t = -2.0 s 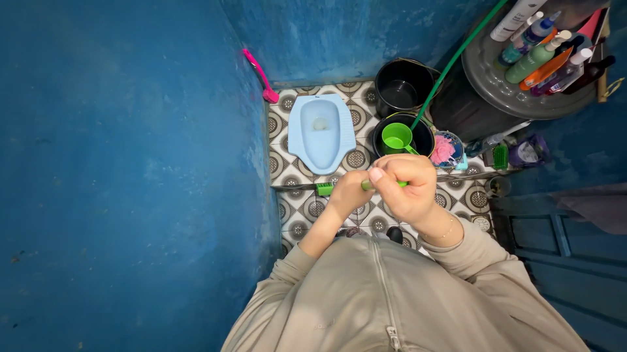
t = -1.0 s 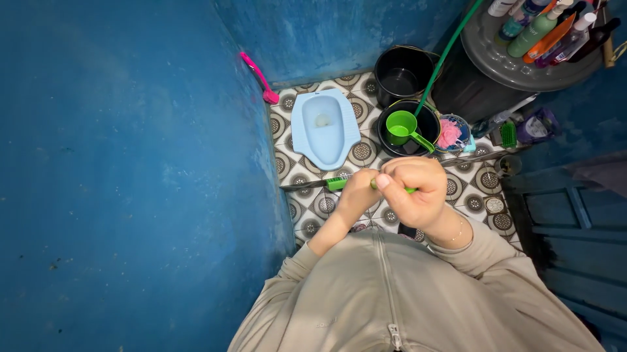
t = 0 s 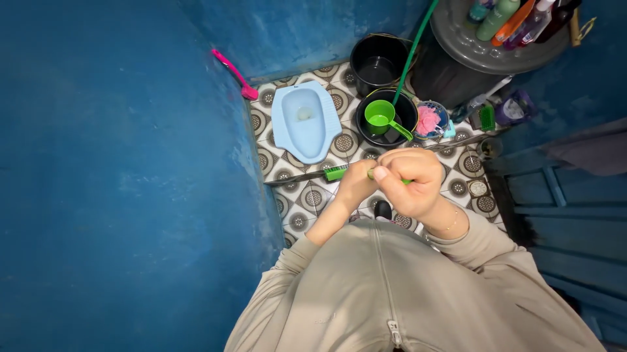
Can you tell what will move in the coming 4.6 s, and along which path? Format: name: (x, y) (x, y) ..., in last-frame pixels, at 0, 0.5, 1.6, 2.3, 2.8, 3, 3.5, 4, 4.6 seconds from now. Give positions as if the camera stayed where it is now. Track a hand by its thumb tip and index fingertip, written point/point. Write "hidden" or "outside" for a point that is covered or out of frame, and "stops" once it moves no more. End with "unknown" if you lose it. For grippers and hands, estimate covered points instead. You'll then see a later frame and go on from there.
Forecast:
green long-handled scrub brush: (369, 174) (377, 173) (322, 180) (304, 181) (342, 179) (342, 182) (302, 187) (309, 185) (354, 177)
left hand: (384, 176)/(376, 178) (391, 170)/(390, 171) (333, 174)/(331, 176) (319, 177)/(317, 181) (354, 179)/(355, 172) (352, 179)/(352, 176) (315, 177)/(315, 185) (322, 176)/(320, 184) (371, 175)/(365, 177)
right hand: (369, 161)/(403, 195) (379, 159)/(403, 184) (313, 164)/(335, 181) (297, 162)/(313, 179) (326, 163)/(349, 187) (325, 167)/(350, 189) (298, 167)/(314, 186) (306, 164)/(322, 186) (349, 157)/(369, 180)

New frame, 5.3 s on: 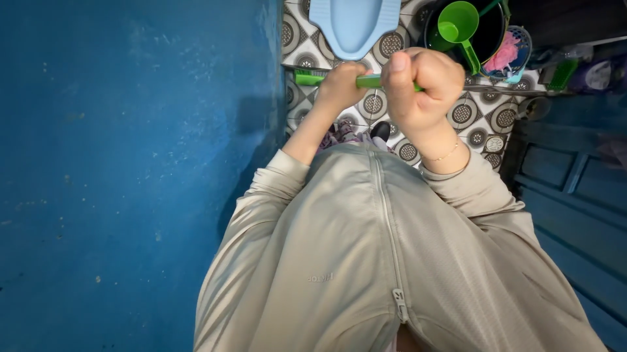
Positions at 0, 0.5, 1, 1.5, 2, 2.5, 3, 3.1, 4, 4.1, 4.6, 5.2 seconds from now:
green long-handled scrub brush: (360, 81) (399, 84) (438, 99) (385, 84) (411, 86) (467, 100) (406, 90) (390, 84) (471, 107) (476, 109) (421, 107) (370, 102)
left hand: (368, 74)/(360, 82) (407, 77)/(399, 87) (446, 98)/(442, 92) (385, 80)/(378, 82) (406, 87)/(398, 87) (455, 101)/(453, 100) (407, 89)/(400, 87) (390, 85)/(383, 81) (472, 104)/(465, 105) (477, 108)/(472, 107) (425, 99)/(422, 101) (373, 96)/(374, 92)
right hand: (394, 54)/(402, 91) (469, 46)/(463, 94) (479, 67)/(483, 118) (436, 49)/(441, 99) (477, 49)/(469, 101) (535, 57)/(518, 112) (464, 40)/(464, 95) (449, 40)/(452, 94) (624, 73)/(605, 132) (612, 76)/(606, 137) (539, 97)/(544, 133) (436, 80)/(430, 112)

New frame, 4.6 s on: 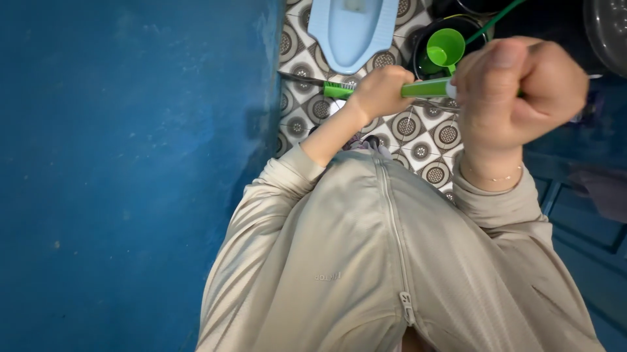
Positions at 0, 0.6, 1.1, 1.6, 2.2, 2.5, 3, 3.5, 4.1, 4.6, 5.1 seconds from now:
green long-handled scrub brush: (404, 90) (357, 83) (316, 83) (326, 70) (333, 83) (344, 83) (358, 91) (362, 92) (364, 97) (367, 98) (370, 97)
left hand: (409, 93)/(406, 95) (361, 87)/(361, 83) (340, 82)/(332, 83) (341, 97)/(334, 98) (354, 97)/(347, 97) (365, 90)/(357, 90) (376, 92)/(371, 90) (385, 87)/(376, 85) (381, 101)/(380, 99) stops
right hand: (505, 48)/(510, 94) (416, 39)/(410, 76) (315, 74)/(332, 82) (325, 39)/(358, 71) (345, 57)/(365, 90) (362, 51)/(382, 93) (381, 57)/(399, 104) (383, 63)/(402, 105) (389, 75)/(407, 117) (389, 74)/(411, 118) (397, 70)/(425, 123)

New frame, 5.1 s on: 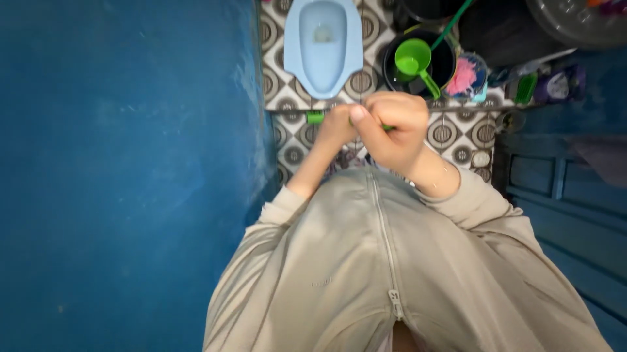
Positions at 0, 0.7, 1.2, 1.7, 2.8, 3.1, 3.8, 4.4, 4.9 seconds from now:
green long-handled scrub brush: (347, 121) (368, 123) (346, 128) (375, 126) (389, 124) (371, 127) (407, 123) (412, 124) (416, 122)
left hand: (365, 119)/(361, 117) (381, 113)/(371, 124) (358, 124)/(358, 124) (388, 116)/(376, 125) (396, 123)/(389, 126) (383, 128)/(381, 126) (414, 121)/(409, 125) (409, 130)/(410, 131) (418, 126)/(416, 125)
right hand: (350, 100)/(389, 139) (396, 114)/(440, 151) (353, 113)/(376, 140) (403, 110)/(439, 159) (413, 100)/(439, 144) (380, 110)/(404, 139) (448, 112)/(470, 144) (443, 112)/(460, 141) (448, 97)/(464, 139)

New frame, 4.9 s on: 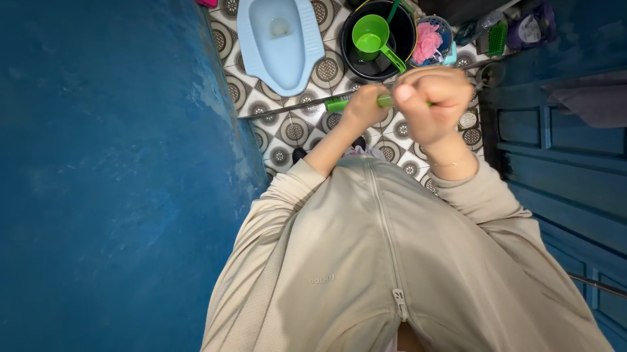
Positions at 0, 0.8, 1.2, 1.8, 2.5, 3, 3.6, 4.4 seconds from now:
green long-handled scrub brush: (380, 101) (381, 111) (358, 111) (313, 113) (276, 122) (326, 101) (359, 97) (295, 114)
left hand: (388, 101)/(387, 99) (396, 101)/(386, 108) (367, 108)/(363, 109) (320, 112)/(317, 111) (294, 116)/(293, 117) (324, 84)/(323, 84) (357, 95)/(355, 95) (307, 115)/(305, 115)
right hand: (394, 78)/(423, 117) (423, 102)/(458, 140) (369, 105)/(391, 125) (315, 98)/(339, 116) (273, 138)/(283, 133) (322, 95)/(351, 102) (349, 89)/(375, 100) (285, 111)/(316, 122)

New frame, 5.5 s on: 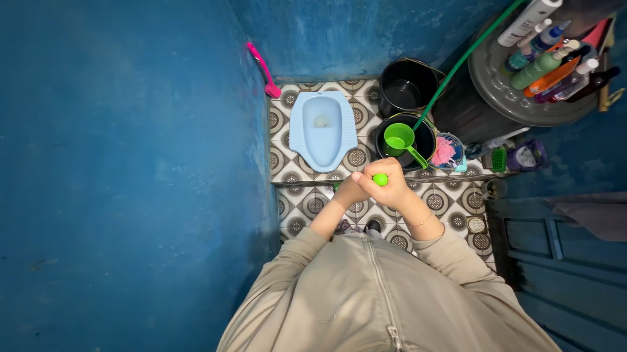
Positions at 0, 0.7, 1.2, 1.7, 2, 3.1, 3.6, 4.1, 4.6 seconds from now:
green long-handled scrub brush: (359, 184) (337, 186) (378, 186) (371, 181) (345, 184) (385, 185) (360, 185) (333, 188) (378, 185)
left hand: (371, 186)/(369, 184) (342, 185)/(343, 186) (386, 186)/(383, 186) (375, 182)/(371, 183) (351, 183)/(348, 183) (391, 185)/(389, 182) (370, 186)/(366, 184) (336, 185)/(337, 187) (382, 188)/(379, 184)
right hand: (355, 173)/(376, 190) (338, 174)/(360, 191) (377, 173)/(401, 193) (366, 170)/(391, 187) (338, 171)/(362, 187) (377, 170)/(400, 190) (357, 173)/(380, 192) (333, 178)/(356, 196) (376, 172)/(399, 192)

